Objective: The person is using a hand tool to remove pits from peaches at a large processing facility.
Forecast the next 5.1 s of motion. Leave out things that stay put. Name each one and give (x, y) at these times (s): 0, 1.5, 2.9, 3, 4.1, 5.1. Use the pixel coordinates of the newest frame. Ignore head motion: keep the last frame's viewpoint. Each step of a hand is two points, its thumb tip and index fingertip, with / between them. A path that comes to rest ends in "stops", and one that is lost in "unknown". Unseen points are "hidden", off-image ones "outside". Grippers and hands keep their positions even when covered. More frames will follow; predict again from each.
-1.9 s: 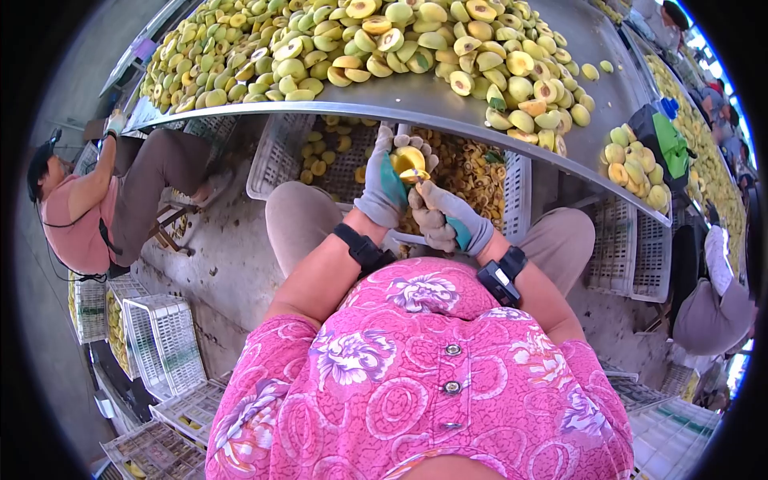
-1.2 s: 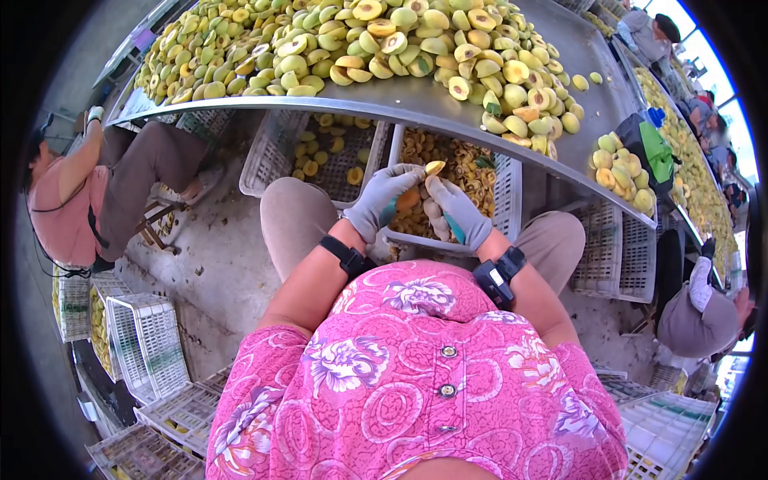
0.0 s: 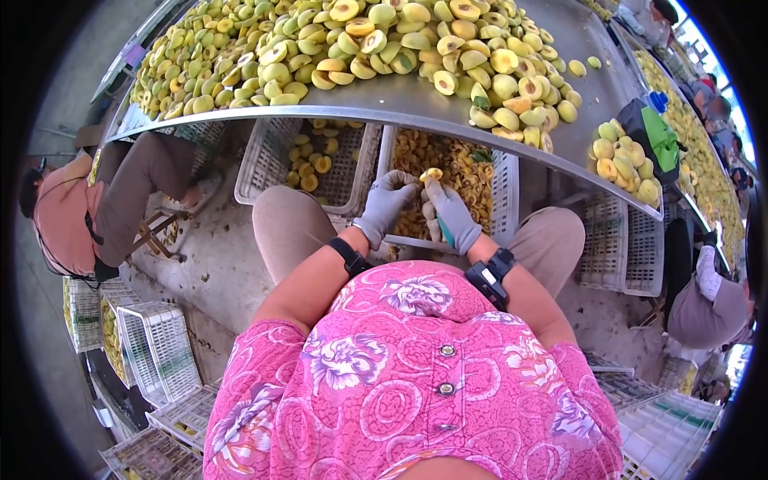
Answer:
small pitting tool: (431, 186) (427, 195) (440, 164) (441, 161) (436, 199) (448, 175)
yellow peach half: hidden hidden (412, 132) (421, 139) (438, 178) hidden
left hand: (415, 184)/(416, 179) (418, 184)/(418, 181) (392, 105)/(410, 108) (405, 116)/(423, 117) (427, 126)/(449, 163) (426, 97)/(420, 80)
right hand: (426, 179)/(422, 199) (427, 202)/(427, 172) (439, 165)/(434, 172) (440, 164)/(433, 171) (447, 185)/(432, 213) (450, 169)/(436, 185)

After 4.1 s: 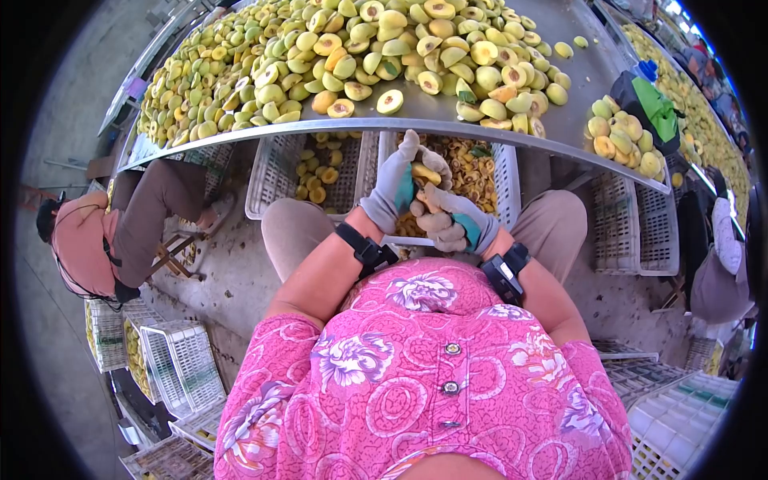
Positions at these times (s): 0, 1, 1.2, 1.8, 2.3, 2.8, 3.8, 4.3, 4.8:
small pitting tool: (424, 196) (437, 173) (437, 155) (437, 155) (434, 172) (431, 188) (432, 189) (424, 198) (424, 193)
pale yellow peach half: (390, 102) (404, 96) (411, 106) (431, 140) (434, 154) (431, 168) (430, 166) (372, 154) hidden
left hand: (407, 127)/(434, 160) (409, 100)/(403, 84) (396, 89)/(410, 86) (412, 116)/(432, 116) (415, 108)/(446, 144) (408, 120)/(441, 156) (410, 122)/(440, 152) (349, 122)/(379, 132) (351, 102)/(328, 97)
right hand: (433, 181)/(422, 210) (438, 166)/(428, 183) (440, 151)/(431, 163) (436, 155)/(428, 154) (432, 173)/(429, 187) (441, 175)/(429, 202) (441, 175)/(431, 200) (431, 190)/(426, 211) (424, 191)/(426, 210)

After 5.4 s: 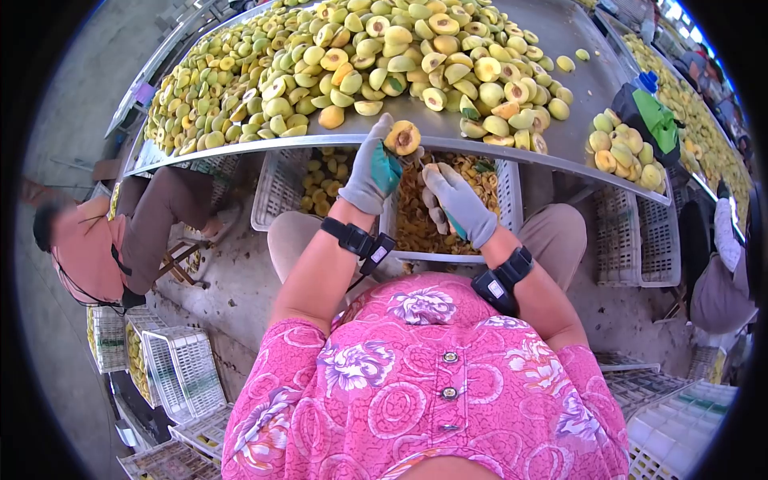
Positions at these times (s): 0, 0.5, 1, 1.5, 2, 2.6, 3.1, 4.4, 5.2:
small pitting tool: (426, 168) (431, 174) (432, 182) (429, 187) (433, 200) (427, 214) (430, 227) (483, 158) (426, 171)
golden peach half: (402, 137) (423, 163) (426, 170) (425, 173) (430, 182) (431, 196) (388, 182) hidden hidden
yellow-green peach half: (473, 128) (473, 128) (473, 128) (473, 128) (473, 128) (473, 128) (473, 128) (438, 146) (411, 182)
left hand: (385, 112)/(397, 113) (417, 146)/(429, 144) (409, 134)/(433, 151) (401, 132)/(431, 155) (417, 137)/(438, 171) (425, 148)/(436, 191) (372, 144)/(397, 162) (429, 130)/(436, 118) (402, 159)/(416, 148)
right hand: (429, 171)/(424, 182) (433, 172)/(427, 183) (430, 183)/(425, 192) (432, 185)/(427, 201) (432, 194)/(429, 212) (433, 203)/(425, 230) (446, 210)/(435, 238) (470, 170)/(471, 165) (419, 178)/(428, 164)

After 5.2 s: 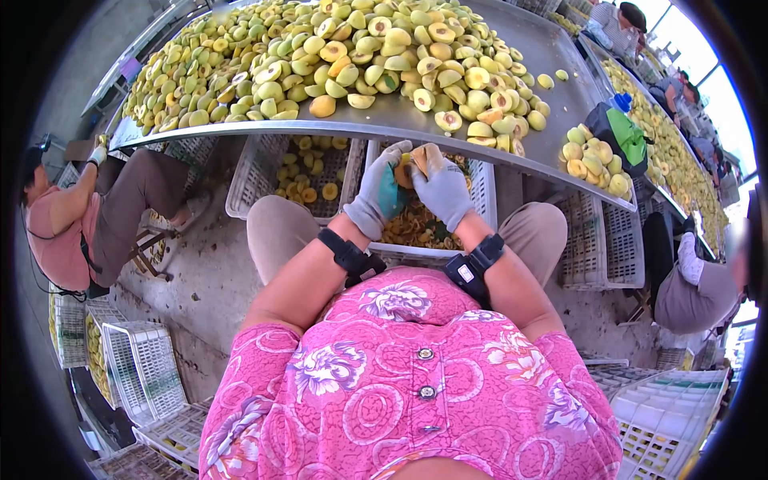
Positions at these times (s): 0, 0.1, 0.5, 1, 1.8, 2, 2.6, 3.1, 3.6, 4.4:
small pitting tool: (419, 160) (423, 162) (428, 168) (414, 168) (410, 176) (412, 178) (418, 191) (423, 190) (425, 184) (436, 164)
yellow-green peach half: (403, 169) (408, 173) (398, 153) (406, 157) (409, 159) (414, 161) (415, 173) (381, 153) hidden hidden
yellow-green peach half: (448, 120) (448, 120) (448, 120) (448, 120) (448, 120) (448, 120) (448, 120) (448, 120) (450, 120) (409, 138)
left hand: (395, 147)/(408, 139) (401, 150)/(413, 142) (380, 133)/(395, 124) (393, 138)/(404, 126) (388, 118)/(413, 133) (401, 116)/(425, 139) (411, 132)/(425, 160) (369, 120)/(391, 130) (446, 120)/(428, 105) (393, 116)/(410, 114)
right hand: (412, 165)/(421, 153) (419, 166)/(428, 156) (426, 174)/(431, 176) (410, 167)/(411, 169) (405, 174)/(405, 186) (406, 176)/(407, 188) (421, 185)/(410, 204) (432, 183)/(419, 203) (432, 176)/(417, 189) (437, 167)/(429, 179)

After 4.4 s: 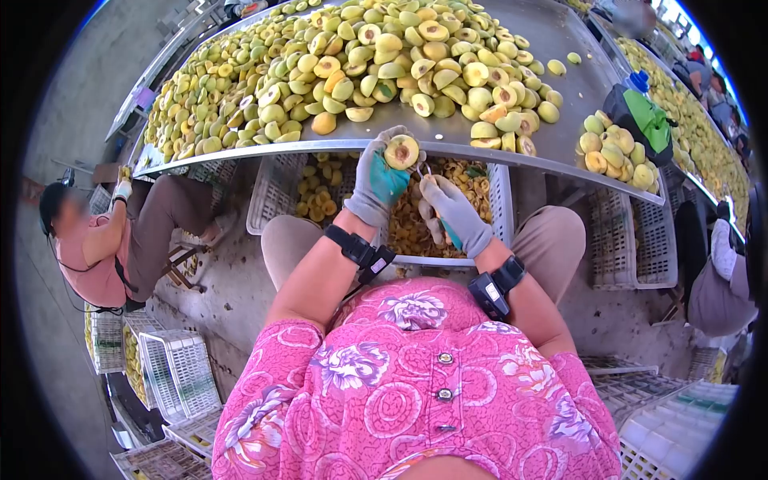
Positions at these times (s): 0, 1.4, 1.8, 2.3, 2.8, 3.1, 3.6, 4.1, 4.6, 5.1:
small pitting tool: (426, 178) (404, 202) (402, 211) (402, 214) (414, 202) (413, 201) (413, 177) (412, 177) (408, 190) (410, 190)
yellow-green peach half: (401, 151) (405, 186) (402, 197) (394, 194) hidden hidden hidden hidden hidden hidden
yellow-green peach half: (359, 114) (359, 114) (359, 114) (359, 114) (359, 114) (366, 117) (389, 142) (408, 165) (404, 175) (407, 174)
left hand: (381, 131)/(399, 125) (391, 136)/(411, 172) (390, 151)/(411, 187) (381, 150)/(404, 186) (348, 103)/(331, 107) (363, 112)/(345, 104) (362, 123)/(384, 121) (384, 142)/(404, 144) (378, 136)/(410, 155) (383, 137)/(411, 156)
right hand: (426, 181)/(421, 193) (400, 198)/(399, 214) (408, 202)/(399, 225) (410, 206)/(400, 231) (420, 193)/(408, 206) (417, 196)/(407, 213) (412, 179)/(411, 191) (407, 182)/(409, 192) (404, 194)/(404, 205) (405, 194)/(406, 202)

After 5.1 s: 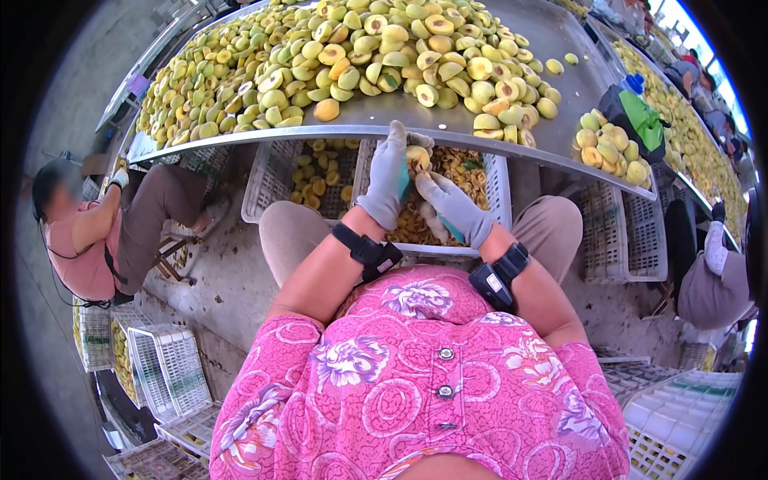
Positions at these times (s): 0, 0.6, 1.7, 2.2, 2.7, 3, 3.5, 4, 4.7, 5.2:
small pitting tool: (421, 173) (422, 184) (412, 189) (416, 182) (415, 184) (416, 159) (422, 160) (417, 167) (417, 186) (417, 191)
yellow-green peach half: (418, 157) (422, 169) (407, 173) hidden hidden hidden hidden hidden hidden hidden
orange peach half: (326, 109) (326, 109) (326, 109) (328, 105) (352, 99) (388, 132) (410, 151) (415, 155) (423, 172) (402, 166)
left hand: (396, 120)/(422, 140) (414, 123)/(431, 158) (382, 135)/(411, 152) (335, 100)/(312, 94) (350, 98)/(348, 88) (372, 119)/(381, 112) (395, 133)/(406, 128) (396, 121)/(413, 133) (416, 131)/(428, 155) (390, 133)/(402, 146)
right hand: (418, 175)/(416, 185) (421, 183)/(418, 199) (421, 181)/(413, 203) (422, 176)/(408, 186) (418, 174)/(406, 195) (418, 159)/(412, 176) (419, 159)/(415, 169) (418, 167)/(415, 180) (422, 180)/(413, 203) (428, 183)/(413, 206)

